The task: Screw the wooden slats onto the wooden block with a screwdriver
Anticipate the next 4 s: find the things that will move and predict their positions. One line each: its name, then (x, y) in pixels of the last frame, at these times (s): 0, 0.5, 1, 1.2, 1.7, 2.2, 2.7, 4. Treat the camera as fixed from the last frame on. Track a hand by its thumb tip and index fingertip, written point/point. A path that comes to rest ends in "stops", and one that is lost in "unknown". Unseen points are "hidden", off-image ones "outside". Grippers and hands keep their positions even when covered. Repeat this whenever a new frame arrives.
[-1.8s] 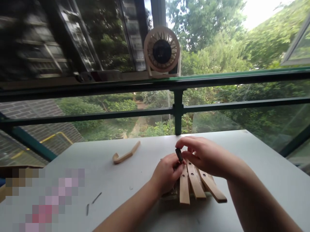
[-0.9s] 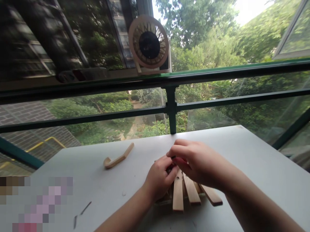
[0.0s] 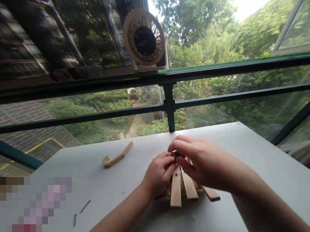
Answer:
black-handled screwdriver: (177, 156) (175, 156) (175, 152) (174, 153) (173, 158) (178, 151) (179, 150) (175, 151)
left hand: (177, 162)/(180, 165) (177, 163)/(178, 167) (175, 164)/(174, 168) (176, 162)/(175, 167) (176, 163)/(176, 167) (171, 162)/(177, 165) (174, 164)/(177, 164) (167, 158)/(172, 157)
right hand: (182, 160)/(176, 159) (179, 158)/(176, 160) (174, 157)/(183, 155) (178, 159)/(179, 155) (180, 159)/(171, 159) (178, 154)/(177, 152) (175, 152)/(187, 153) (177, 152)/(177, 150)

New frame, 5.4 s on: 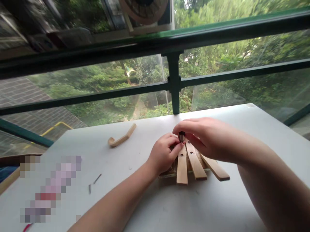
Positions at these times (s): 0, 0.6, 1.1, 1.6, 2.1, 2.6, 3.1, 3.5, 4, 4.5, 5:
black-handled screwdriver: (182, 136) (181, 135) (185, 130) (181, 131) (181, 132) (181, 130) (178, 132) (180, 133) (175, 133) (179, 133) (178, 132)
left hand: (182, 144)/(183, 147) (154, 138)/(157, 136) (166, 146)/(170, 142) stops
right hand: (190, 139)/(177, 137) (188, 136)/(179, 135) (181, 135)/(184, 131) (176, 136)/(176, 134) (184, 135)/(177, 133) (176, 135)/(173, 133) (184, 135)/(174, 134) (181, 139)/(182, 136) (180, 141)/(169, 135) (177, 141)/(182, 135) (181, 140)/(172, 137)

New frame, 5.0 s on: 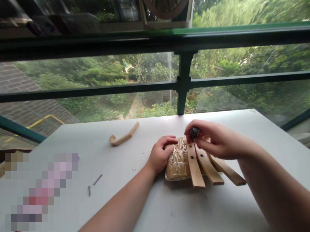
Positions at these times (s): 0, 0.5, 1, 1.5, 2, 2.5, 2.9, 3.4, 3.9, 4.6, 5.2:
right hand: (197, 142)/(188, 138) (188, 143)/(200, 139) (199, 143)/(190, 139) (194, 141)/(199, 137) (201, 141)/(190, 138) (195, 146)/(199, 141) (196, 138)/(190, 134) (197, 142)/(194, 139) (189, 137)/(198, 136) (193, 142)/(196, 139) (198, 141)/(189, 136)

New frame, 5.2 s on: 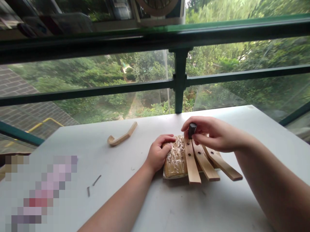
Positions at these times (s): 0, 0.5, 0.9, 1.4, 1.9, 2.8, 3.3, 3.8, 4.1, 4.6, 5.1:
black-handled screwdriver: (191, 130) (194, 125) (193, 131) (193, 129) (293, 95) (297, 99) (243, 162) (250, 166) (254, 168) (256, 171) (257, 174)
curved wooden slat: (123, 137) (123, 137) (123, 137) (123, 137) (123, 137) (123, 137) (123, 137) (123, 137) (123, 137) (129, 132) (133, 136)
left hand: (171, 145)/(176, 141) (171, 145)/(175, 141) (171, 145)/(176, 141) (172, 145)/(176, 141) (175, 147)/(179, 142) (188, 151)/(192, 140) (178, 149)/(184, 145) (190, 163)/(195, 157) (155, 151)/(158, 144) (131, 145)/(130, 141) (129, 147)/(129, 145)
right hand: (194, 139)/(185, 133) (189, 134)/(194, 130) (198, 138)/(186, 133) (189, 140)/(197, 134) (278, 100)/(275, 103) (291, 105)/(278, 109) (244, 156)/(238, 159) unknown

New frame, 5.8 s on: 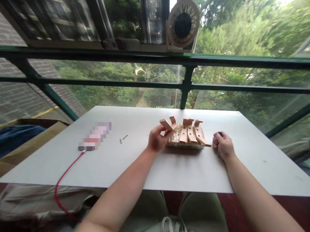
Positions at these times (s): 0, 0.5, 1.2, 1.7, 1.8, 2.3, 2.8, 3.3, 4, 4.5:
curved wooden slat: (169, 126) (175, 133) stops
small metal screw: (121, 141) (121, 141) (121, 141) (121, 141) (120, 141) (119, 143) (118, 145) (141, 139) (172, 132) (175, 135)
left hand: (172, 131)/(171, 127) (174, 141)/(178, 133) (174, 142)/(179, 132) (149, 139)/(152, 129) (137, 142)/(138, 134) (124, 144)/(125, 141) (124, 144)/(123, 144) (142, 133)/(143, 129) (173, 132)/(173, 131) (175, 135)/(177, 134)

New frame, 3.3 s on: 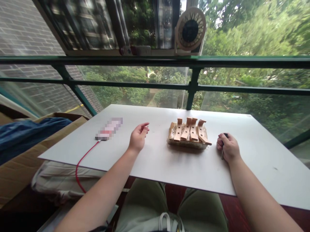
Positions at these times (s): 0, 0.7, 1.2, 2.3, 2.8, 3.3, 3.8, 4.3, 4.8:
black-handled screwdriver: (224, 140) (224, 139) (223, 139) (222, 140) (189, 103) (182, 115) (180, 117) stops
small metal screw: (146, 134) (174, 127) (174, 130) stops
left hand: (147, 128)/(148, 124) (174, 129)/(175, 127) (176, 131)/(178, 131) (175, 130)/(179, 131) (175, 131)/(179, 132) (177, 131)/(177, 130) (177, 131)/(177, 129) (176, 131)/(178, 131) (176, 130)/(179, 131)
right hand: (221, 135)/(221, 137) (221, 133)/(221, 135) (219, 133)/(219, 135) (227, 131)/(223, 133) (184, 108)/(185, 105) (181, 119)/(180, 117) (179, 118)/(180, 119) stops

